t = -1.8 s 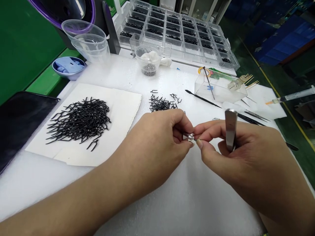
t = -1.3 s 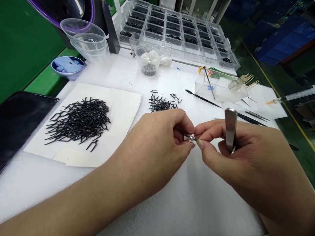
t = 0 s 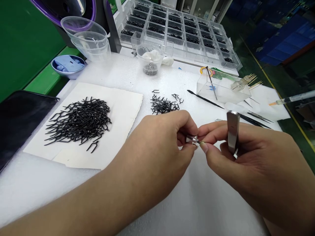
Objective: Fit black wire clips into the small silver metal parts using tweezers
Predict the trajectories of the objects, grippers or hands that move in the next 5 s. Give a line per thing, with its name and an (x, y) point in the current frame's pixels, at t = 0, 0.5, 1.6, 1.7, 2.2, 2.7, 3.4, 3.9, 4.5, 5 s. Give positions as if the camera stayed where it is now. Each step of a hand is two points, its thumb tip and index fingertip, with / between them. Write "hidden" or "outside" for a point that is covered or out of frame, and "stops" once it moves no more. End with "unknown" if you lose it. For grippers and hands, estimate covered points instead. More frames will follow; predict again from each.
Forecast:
small silver metal part: (193, 140) (189, 138) (189, 140) (189, 140) (189, 140) (188, 139) (188, 140) (187, 142) (188, 141) (189, 138)
long steel tweezers: (233, 134) (219, 134) (216, 139) (216, 140) (213, 139) (210, 138) (209, 140) (208, 144) (210, 146) (207, 140)
left hand: (192, 143)/(197, 142) (186, 139)/(189, 144) (181, 140)/(194, 142) (183, 140)/(194, 141) (185, 140)/(194, 139) (182, 140)/(193, 141) (186, 140)/(192, 142) (187, 142)/(188, 146) (185, 140)/(188, 141) (189, 141)/(192, 143)
right hand: (210, 145)/(202, 152) (202, 143)/(200, 150) (203, 146)/(199, 150) (203, 147)/(200, 151) (203, 145)/(198, 150) (201, 145)/(195, 150) (202, 147)/(197, 150) (203, 152)/(198, 154) (201, 151)/(201, 153) (202, 148)/(201, 152)

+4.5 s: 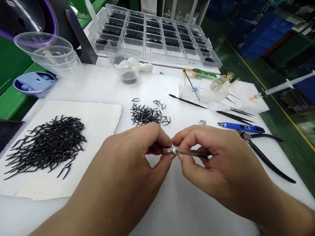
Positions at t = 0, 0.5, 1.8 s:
small silver metal part: (169, 151) (170, 148) (168, 143)
long steel tweezers: (192, 153) (189, 147) (188, 136)
left hand: (166, 150)/(169, 152) (170, 151)/(173, 153) (167, 148)/(173, 144)
right hand: (185, 159)/(182, 163) (185, 156)/(182, 162) (180, 146)/(178, 156)

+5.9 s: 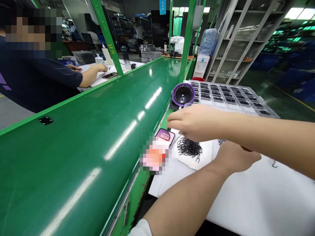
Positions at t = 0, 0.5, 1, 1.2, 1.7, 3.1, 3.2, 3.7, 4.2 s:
small silver metal part: hidden hidden (241, 137) (241, 137) (243, 137) (255, 144) (254, 144) (254, 145) (251, 143)
long steel tweezers: (181, 170) (209, 191) (252, 222) (255, 216) (250, 212) (314, 162) outside (269, 160) (311, 170)
left hand: (261, 155)/(261, 149) (247, 140)/(245, 139) (243, 136)/(241, 135) (243, 136)/(242, 135) (244, 136)/(243, 135) (261, 142)/(254, 142) (262, 143)/(255, 142) (260, 143)/(253, 142) (257, 143)/(248, 141)

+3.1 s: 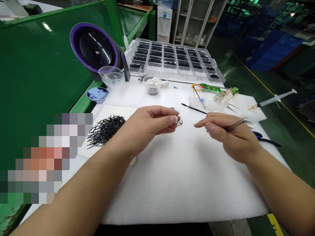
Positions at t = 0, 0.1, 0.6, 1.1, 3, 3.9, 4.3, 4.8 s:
small silver metal part: (178, 119) (177, 119) (178, 120) (177, 118) hidden (185, 145) (186, 144) (185, 147)
long steel tweezers: (230, 128) (232, 126) (201, 131) (226, 137) (228, 134) (226, 144) (225, 154) (228, 114)
right hand: (203, 127)/(193, 131) (204, 125)/(194, 129) (194, 136)/(195, 141) (204, 139)/(203, 147) (200, 136)/(198, 136) (203, 144)/(200, 145) (202, 144)/(198, 147) (200, 119)/(200, 116)

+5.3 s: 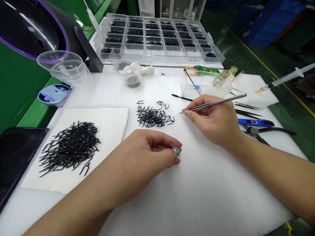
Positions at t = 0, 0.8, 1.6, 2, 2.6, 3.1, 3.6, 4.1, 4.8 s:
small silver metal part: (176, 151) (176, 153) (175, 153) (171, 147) (170, 144) stops
long steel tweezers: (213, 104) (209, 105) (209, 105) (211, 105) (232, 151) (231, 152) (231, 151) (230, 153) (234, 161)
left hand: (176, 154)/(176, 148) (176, 153)/(177, 149) (179, 160)/(178, 153) (176, 153)/(172, 148) (174, 150)/(172, 148) (175, 150)/(172, 148) (173, 150)/(172, 149) (175, 150)/(172, 149) (172, 148)/(177, 145)
right hand: (185, 111)/(186, 110) (185, 112)/(184, 111) (185, 113)/(184, 112) (187, 112)/(186, 112) (189, 147)/(184, 150) (189, 148)/(184, 150) (188, 146)/(184, 151) (189, 147)/(183, 149) (190, 149)/(192, 162)

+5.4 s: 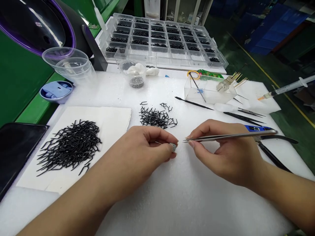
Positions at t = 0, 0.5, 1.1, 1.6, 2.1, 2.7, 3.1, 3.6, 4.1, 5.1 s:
small silver metal part: (173, 147) (170, 143) (167, 140) (167, 144) (170, 147) (171, 147) (171, 147) stops
long steel tweezers: (230, 136) (224, 142) (221, 143) (237, 147) (238, 162) (237, 163) (237, 167) (236, 171) (235, 183) (247, 199)
left hand: (172, 149)/(177, 148) (170, 147)/(171, 140) (171, 148)/(169, 138) (174, 150)/(168, 144) (174, 150)/(172, 148) (174, 151)/(172, 149) (173, 153)/(173, 151) (173, 152)/(173, 152) (173, 152)/(173, 153) (176, 149)/(176, 149)
right hand: (195, 144)/(192, 145) (190, 146)/(188, 149) (188, 146)/(186, 148) (192, 148)/(191, 150) (190, 151)/(188, 157) (190, 153)/(187, 158) (190, 152)/(185, 159) (190, 153)/(186, 160) (192, 157)/(195, 173) (191, 162)/(197, 172)

